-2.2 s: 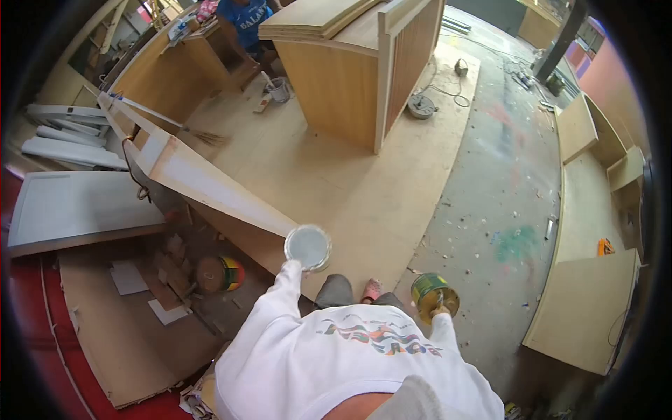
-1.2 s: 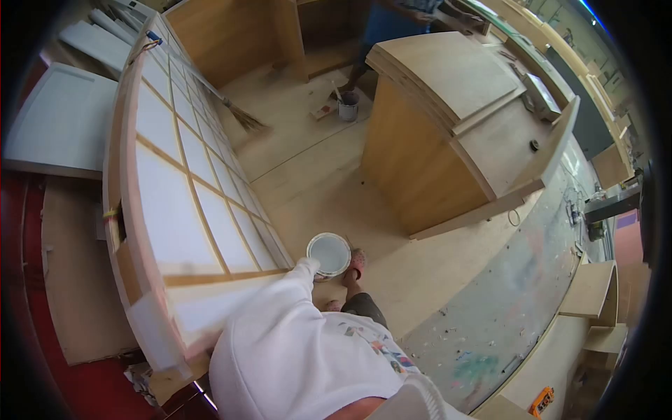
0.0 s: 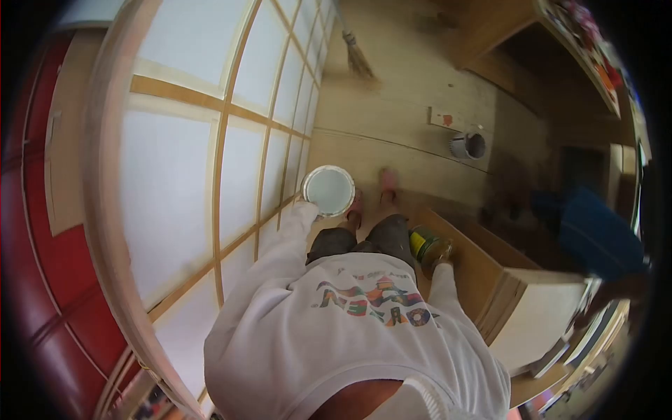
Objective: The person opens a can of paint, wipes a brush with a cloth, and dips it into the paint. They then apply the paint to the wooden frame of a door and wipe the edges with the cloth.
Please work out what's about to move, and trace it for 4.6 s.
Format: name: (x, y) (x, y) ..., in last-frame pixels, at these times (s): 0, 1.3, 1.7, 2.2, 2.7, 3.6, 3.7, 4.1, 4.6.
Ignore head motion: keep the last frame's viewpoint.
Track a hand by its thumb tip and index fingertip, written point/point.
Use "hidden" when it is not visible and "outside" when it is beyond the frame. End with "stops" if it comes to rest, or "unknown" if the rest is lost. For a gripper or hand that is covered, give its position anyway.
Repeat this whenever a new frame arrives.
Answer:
open can of pale grey paint: (329, 190) (327, 172) (324, 161) stops
yellow-green can with gold top and spout: (428, 248) (358, 121) stops
paintbrush with yellow handle: hidden (354, 118) (359, 131) (391, 131) (377, 133) (358, 107) (358, 113) (368, 116) (367, 117)
left hand: (315, 199)/(313, 199) (313, 180)/(311, 173) (352, 131)/(348, 126) (383, 126)/(377, 121) (366, 133)/(361, 131) (372, 183)/(358, 177) (372, 182)/(358, 176) unknown
right hand: (439, 256)/(439, 255) (353, 124)/(357, 123) (360, 132)/(363, 140) (394, 133)/(391, 144) (380, 140)/(376, 142) (361, 114)/(362, 115) (363, 115)/(364, 116) (370, 116)/(370, 117) (366, 125)/(369, 126)

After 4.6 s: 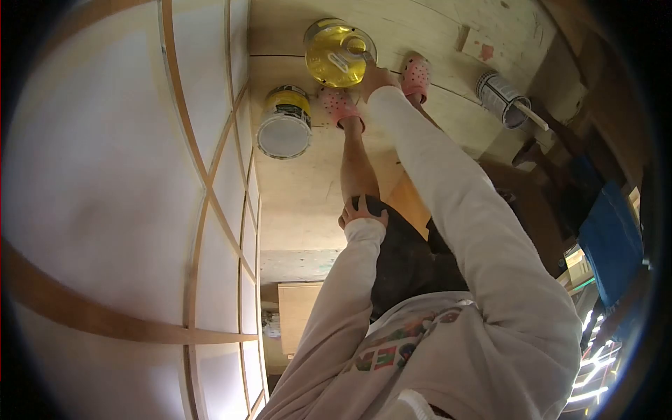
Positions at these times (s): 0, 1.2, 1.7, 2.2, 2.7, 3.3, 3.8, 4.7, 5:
yellow-green can with gold top and spout: (339, 54) (339, 54) (338, 53) (352, 37) (358, 32) (334, 40) (332, 38) (335, 27) (342, 19)
paintbrush with yellow handle: (368, 59) (383, 63) (367, 31) (387, 13) (388, 19) (367, 32) (349, 34) (368, 15) (374, 9)
left hand: (384, 210)/(362, 192) (359, 158)/(343, 152) (346, 55)/(329, 60) (357, 38)/(337, 30) (363, 31)/(346, 19) (339, 42)/(320, 35) (328, 40)/(316, 32) (330, 30)/(316, 24) (337, 22)/(322, 13)
right hand: (367, 78)/(371, 76) (390, 72)/(387, 65) (387, 29)/(373, 29) (408, 10)/(398, 9) (403, 19)/(390, 17) (384, 30)/(378, 28) (361, 35)/(351, 35) (388, 9)/(375, 8) (395, 4)/(381, 3)

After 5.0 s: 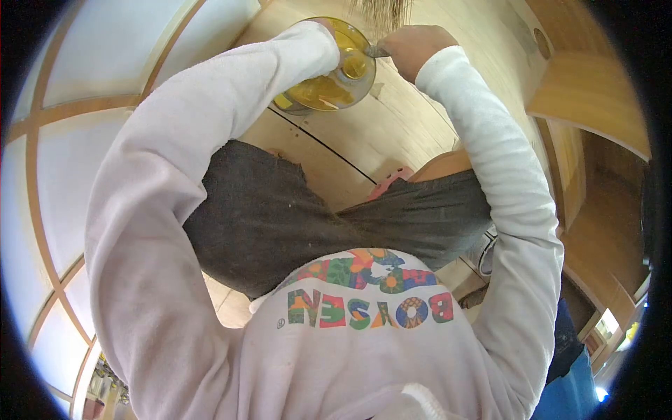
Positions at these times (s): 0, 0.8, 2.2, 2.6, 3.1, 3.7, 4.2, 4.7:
yellow-green can with gold top and spout: (330, 67) (328, 66) hidden hidden (304, 78) (309, 75) stops
paintbrush with yellow handle: (375, 50) (384, 47) (363, 58) (355, 58) (345, 60) (334, 61) (351, 61) hidden
right hand: (405, 48)/(387, 48) (415, 48)/(400, 46) (373, 57)/(382, 49) (340, 77)/(340, 70) (340, 73)/(340, 72) (354, 58)/(350, 55) (374, 52)/(373, 47) (372, 77)/(367, 75)

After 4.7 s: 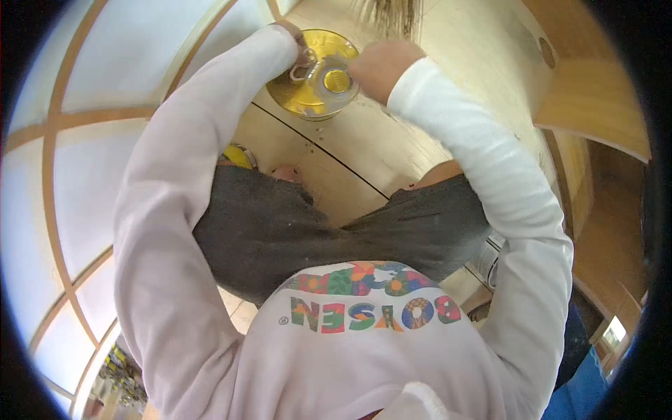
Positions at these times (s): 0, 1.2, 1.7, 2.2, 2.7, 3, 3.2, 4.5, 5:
paintbrush with yellow handle: hidden (354, 34) (357, 31) (353, 35) (542, 267) hidden hidden hidden hidden
left hand: (305, 65)/(297, 51) (330, 34)/(321, 27) (335, 25)/(330, 18) (334, 25)/(327, 25) (559, 192)/(525, 179) unknown
right hand: (371, 69)/(366, 69) (372, 35)/(370, 43) (375, 46)/(362, 46) (372, 51)/(365, 50) (550, 293)/(515, 298) unknown

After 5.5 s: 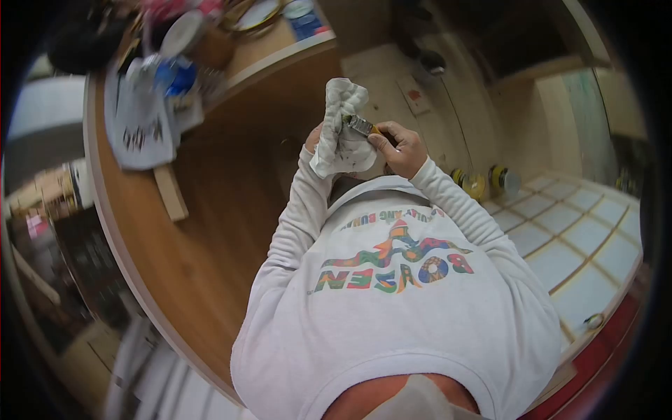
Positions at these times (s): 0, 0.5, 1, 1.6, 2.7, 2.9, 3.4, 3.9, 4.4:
paintbrush with yellow handle: (366, 128) (452, 130) (498, 166) (414, 164) (402, 167) (403, 166) (410, 167) (470, 171) (521, 153)
white cloth rag: (341, 131) (459, 121) (478, 148) (447, 174) (430, 166) (431, 161) (428, 160) (462, 160) (521, 137)
left hand: (333, 118)/(349, 114) (477, 102)/(477, 113) (490, 145)/(484, 146) (446, 172)/(448, 175) (429, 176)/(431, 176) (429, 166)/(430, 166) (429, 159)/(429, 158) (470, 167)/(465, 168) (530, 149)/(526, 151)
right hand: (371, 137)/(374, 130) (452, 136)/(448, 130) (500, 169)/(493, 170) (417, 166)/(411, 167) (403, 169)/(399, 169) (405, 168)/(400, 168) (412, 169)/(406, 170) (470, 172)/(470, 175) (525, 158)/(519, 151)

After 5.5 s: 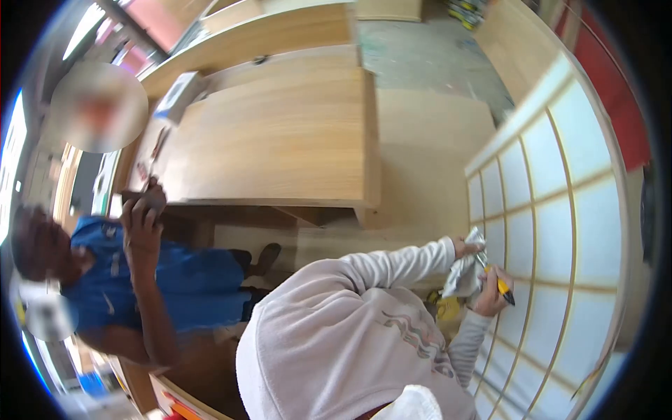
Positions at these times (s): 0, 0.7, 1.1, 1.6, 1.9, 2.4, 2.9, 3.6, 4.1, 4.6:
paintbrush with yellow handle: (491, 274) (507, 216) (527, 200) (519, 115) (476, 70) (415, 35) (411, 31) (414, 60) (428, 91) (464, 128)
white cloth rag: (464, 269) (481, 230) (501, 210) (500, 113) (461, 74) (419, 47) (419, 54) (426, 87) (447, 116) (474, 149)
left hand: (483, 244)/(479, 249) (487, 202)/(489, 202) (507, 182)/(507, 187) (504, 94)/(503, 97) (461, 58)/(459, 60) (413, 36)/(409, 37) (403, 44)/(400, 45) (411, 91)/(402, 89) (437, 120)/(430, 125) (470, 159)/(465, 164)
right hand: (493, 269)/(497, 267) (510, 209)/(509, 210) (532, 193)/(529, 196) (518, 104)/(516, 110) (475, 62)/(475, 67) (412, 31)/(410, 29) (408, 26)/(407, 22) (412, 61)/(412, 54) (431, 97)/(430, 93) (466, 133)/(464, 135)

